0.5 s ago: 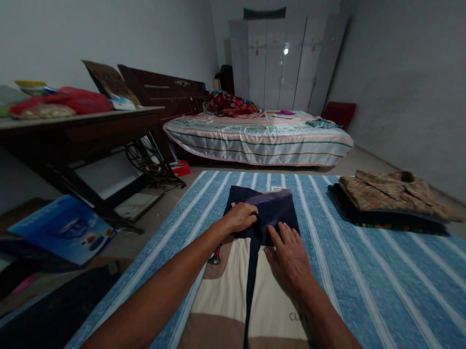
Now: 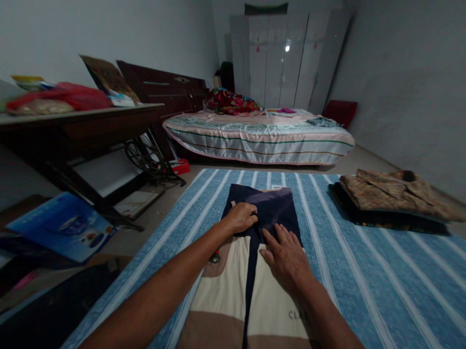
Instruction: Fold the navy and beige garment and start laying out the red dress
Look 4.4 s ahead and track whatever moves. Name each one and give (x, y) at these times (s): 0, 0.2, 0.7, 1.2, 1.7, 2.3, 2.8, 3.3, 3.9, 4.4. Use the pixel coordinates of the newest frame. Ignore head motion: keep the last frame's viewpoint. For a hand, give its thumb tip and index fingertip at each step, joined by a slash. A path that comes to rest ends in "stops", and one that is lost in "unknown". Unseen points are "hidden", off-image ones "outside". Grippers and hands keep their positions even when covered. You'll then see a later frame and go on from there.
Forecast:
navy and beige T-shirt: (254, 253) (254, 252) (254, 253) (254, 253) (254, 255) (255, 255) (254, 287) stops
left hand: (255, 218)/(256, 220) (255, 216)/(257, 217) (253, 219)/(257, 218) (252, 240)/(254, 234) (251, 240)/(254, 238) (257, 237)/(248, 209) (245, 273)/(247, 249) (243, 288)/(246, 264) (246, 291)/(248, 265) (244, 293)/(248, 266)
right hand: (263, 250)/(264, 231) (263, 251)/(263, 232) (261, 252)/(262, 233) (262, 252)/(263, 233) (263, 252)/(263, 231) (263, 251)/(263, 232) (264, 252)/(265, 232) (254, 254)/(255, 253) (256, 249)/(256, 251) (256, 255)/(253, 257)

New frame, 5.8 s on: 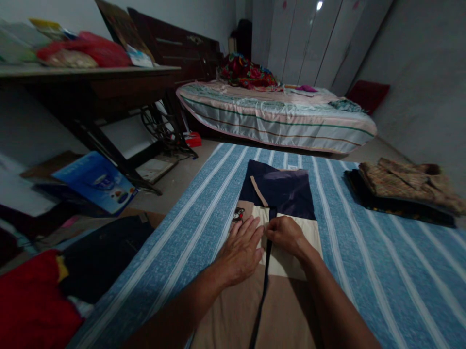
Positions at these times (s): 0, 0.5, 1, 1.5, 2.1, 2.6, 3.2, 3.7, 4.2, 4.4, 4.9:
left hand: (259, 250)/(265, 229) (262, 256)/(264, 229) (262, 257)/(265, 230) (262, 258)/(269, 232) (267, 259)/(267, 237) (263, 259)/(267, 240) (259, 260)/(267, 247) (252, 267)/(267, 255) (250, 268)/(266, 259) (249, 270)/(266, 260) (259, 238)/(265, 235)
right hand: (269, 231)/(267, 238) (270, 232)/(268, 238) (270, 228)/(266, 226) (270, 217)/(269, 220) (267, 220)/(261, 222) (268, 221)/(263, 221) (264, 229)/(261, 219) (262, 233)/(261, 218) stops

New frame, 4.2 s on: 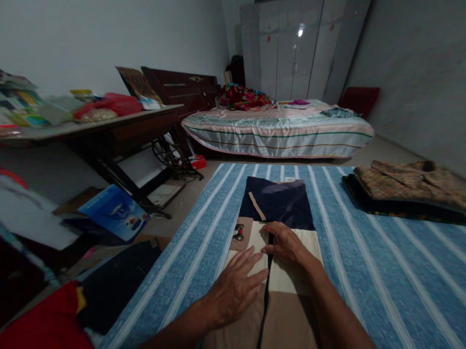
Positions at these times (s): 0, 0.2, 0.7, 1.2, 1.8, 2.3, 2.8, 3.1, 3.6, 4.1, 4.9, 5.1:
navy and beige T-shirt: (270, 262) (270, 263) (269, 262) (270, 252) (270, 250) (270, 256) (269, 260) (268, 262) (268, 273) (271, 266) (270, 254) (271, 254)
left hand: (254, 286)/(269, 275) (253, 288)/(269, 277) (259, 254)/(266, 250) (268, 274)/(266, 241) (267, 279)/(269, 245) (267, 277)/(270, 243) (267, 274)/(269, 244) (269, 272)/(268, 242) (263, 291)/(264, 265) (273, 292)/(276, 266) (295, 295)/(280, 253) (295, 297)/(280, 254)
right hand: (265, 250)/(261, 233) (265, 252)/(261, 232) (265, 251)/(260, 232) (265, 254)/(259, 235) (269, 254)/(260, 232) (261, 238)/(256, 241) (263, 238)/(258, 238) (262, 237)/(258, 238) (261, 240)/(258, 241) (288, 241)/(279, 225) (278, 249)/(282, 229) (276, 249)/(279, 231)

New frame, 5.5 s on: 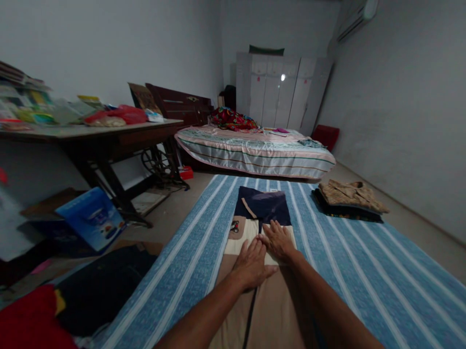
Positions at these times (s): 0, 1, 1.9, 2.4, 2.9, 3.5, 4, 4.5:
navy and beige T-shirt: (260, 246) (262, 259) (263, 265) (263, 267) (263, 269) (263, 270) (263, 269) (262, 264)
left hand: (278, 268)/(268, 244) (251, 278)/(257, 261) outside outside outside outside outside outside
right hand: (262, 237)/(263, 225) (260, 287)/(262, 261) outside outside outside outside outside outside

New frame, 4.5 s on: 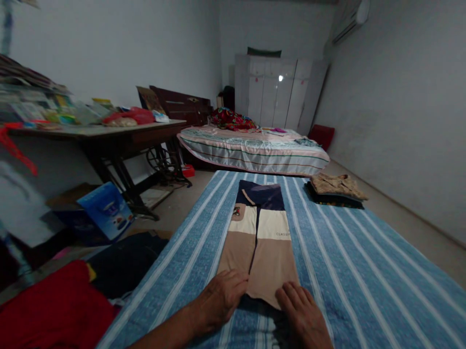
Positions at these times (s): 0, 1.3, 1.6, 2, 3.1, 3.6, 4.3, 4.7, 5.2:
navy and beige T-shirt: (258, 236) (262, 230) (261, 224) (261, 225) (261, 225) (260, 222) (259, 222) (258, 221) (262, 193)
left hand: (239, 294)/(249, 294) (246, 241)/(248, 247) (249, 222)/(250, 224) (249, 220)/(249, 222) (240, 218)/(240, 217) (219, 247)/(234, 240) (221, 251)/(237, 238) (223, 256)/(236, 233) (238, 188)/(238, 191)
right hand: (292, 308)/(277, 294) (301, 247)/(294, 252) (283, 223)/(280, 224) (282, 220)/(280, 221) (288, 217)/(288, 218) (293, 272)/(278, 257) (294, 255)/(283, 252) (291, 247)/(280, 247) (286, 185)/(285, 190)

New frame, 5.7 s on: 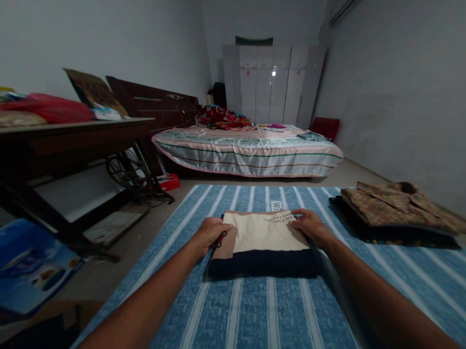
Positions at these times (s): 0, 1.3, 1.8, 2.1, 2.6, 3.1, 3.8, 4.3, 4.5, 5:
navy and beige T-shirt: (263, 241) (261, 244) (261, 244) (262, 245) (268, 228) outside outside outside outside hidden
left hand: (234, 226)/(226, 231) (228, 231)/(226, 222) (227, 221)/(218, 223) (234, 218)/(228, 218) (206, 229)/(204, 215) outside unknown
right hand: (289, 225)/(289, 216) (293, 234)/(294, 218) (292, 221)/(298, 223) (283, 219)/(292, 219) (337, 228)/(344, 228) unknown

